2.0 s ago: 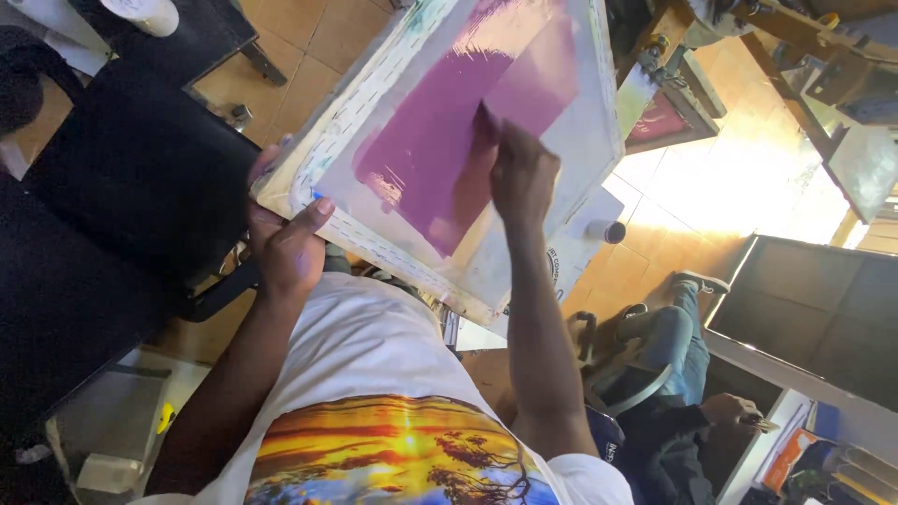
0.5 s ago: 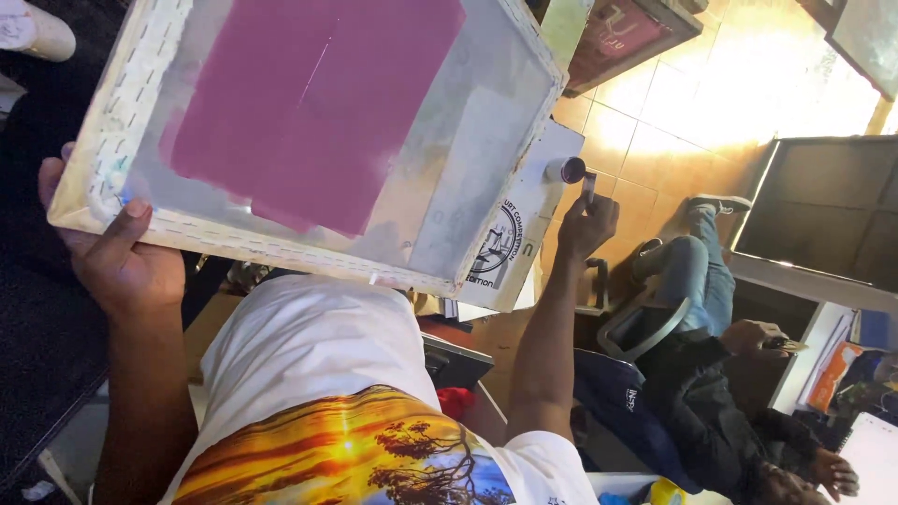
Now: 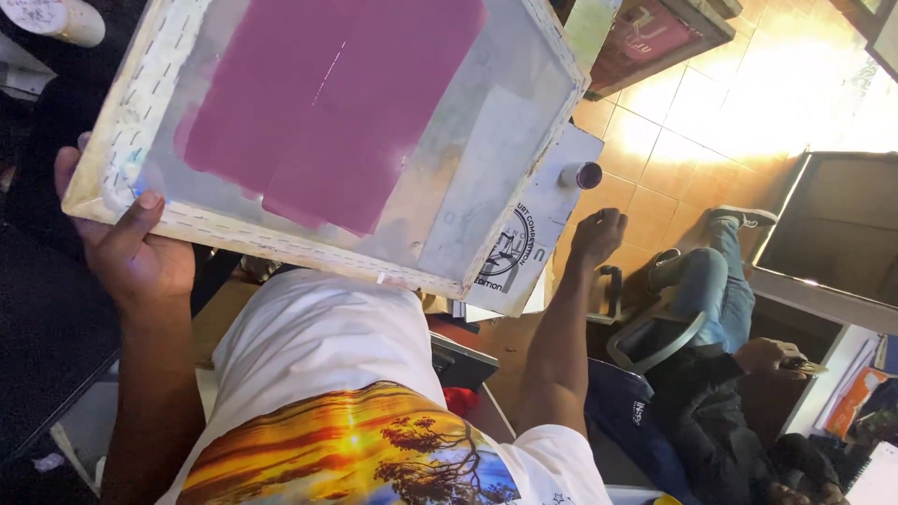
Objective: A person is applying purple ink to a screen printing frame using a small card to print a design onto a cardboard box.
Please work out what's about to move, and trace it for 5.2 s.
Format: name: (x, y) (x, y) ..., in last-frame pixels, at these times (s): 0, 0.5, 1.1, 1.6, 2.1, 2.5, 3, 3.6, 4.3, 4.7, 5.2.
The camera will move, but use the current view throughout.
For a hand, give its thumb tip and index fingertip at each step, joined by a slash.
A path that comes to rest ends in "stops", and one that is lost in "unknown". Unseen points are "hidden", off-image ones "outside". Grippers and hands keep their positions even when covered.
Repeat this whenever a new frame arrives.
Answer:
wooden screen printing frame with purple ink: (344, 115) (354, 102) (354, 79) (359, 80) (352, 91) (361, 95) (350, 96) (349, 98) (352, 106) (362, 91) (359, 76)
small ink-stained card: (566, 131) (494, 20) outside (315, 130) (516, 151) (654, 188) (618, 191) (608, 190) (539, 96) outside (356, 93)
left hand: (155, 204)/(69, 157) (189, 195)/(103, 151) (237, 199)/(166, 149) (246, 190)/(170, 146) (236, 188)/(147, 143) (209, 190)/(130, 139) (180, 190)/(100, 141) (169, 196)/(87, 147) (171, 205)/(85, 155) (208, 201)/(122, 153) (242, 198)/(169, 149)
right hand: (604, 216)/(601, 216) (518, 45)/(511, 25) outside (342, 143)/(320, 126) (515, 165)/(508, 155) (663, 185)/(659, 203) (623, 194)/(620, 204) (608, 198)/(606, 204) (623, 203)/(613, 203) (493, 14)/(487, 7) outside

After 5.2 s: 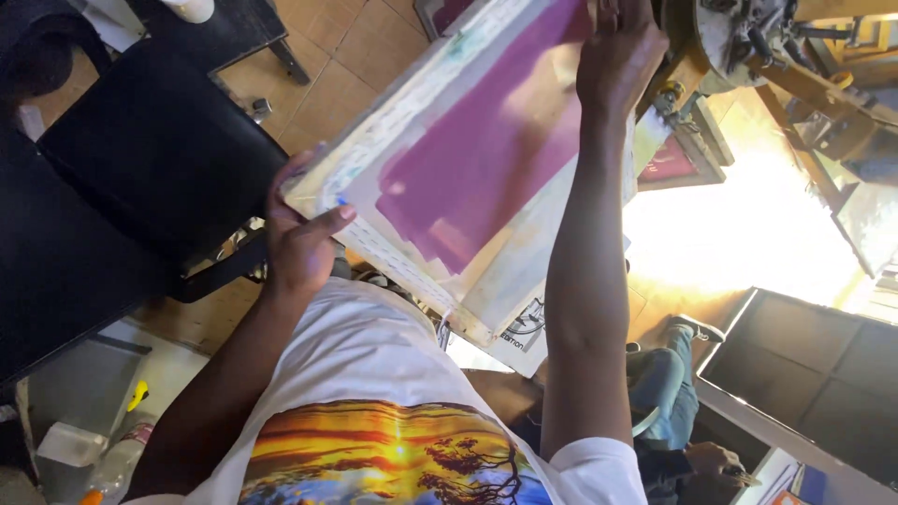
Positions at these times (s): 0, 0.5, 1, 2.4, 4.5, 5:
wooden screen printing frame with purple ink: (484, 147) (486, 158) (472, 155) (441, 150) hidden hidden
small ink-stained card: (482, 160) (355, 219) (670, 282) hidden hidden hidden
small white cup of purple ink: (615, 266) (615, 266) (615, 266) (615, 266) (615, 266) (586, 259)
left hand: (352, 214)/(309, 158) (338, 210)/(304, 161) (311, 185)/(280, 142) (251, 172)/(237, 129) unknown
right hand: outside/(608, 10) (371, 239)/(375, 211) (661, 292)/(676, 292) (601, 290)/(601, 290) (554, 301)/(543, 286) (530, 250)/(566, 237)

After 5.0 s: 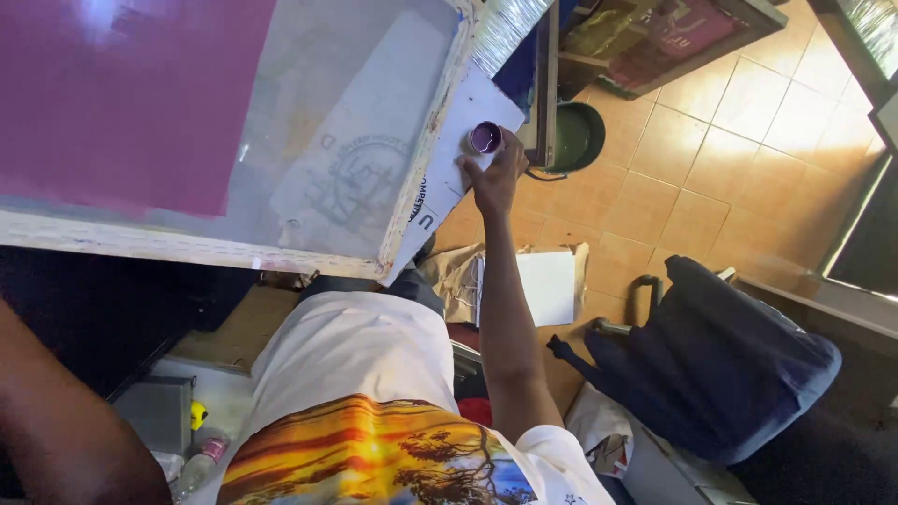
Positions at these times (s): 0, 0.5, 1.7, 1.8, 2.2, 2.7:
wooden screen printing frame with purple ink: hidden (213, 87) (420, 116) (418, 116) (404, 119) (398, 111)
small white cup of purple ink: (483, 140) (463, 146) (544, 236) (542, 238) (527, 243) (493, 258)
right hand: (459, 162)/(499, 132) (456, 156)/(484, 143) (532, 236)/(562, 234) (530, 236)/(560, 236) (515, 237)/(549, 245) (482, 248)/(519, 252)

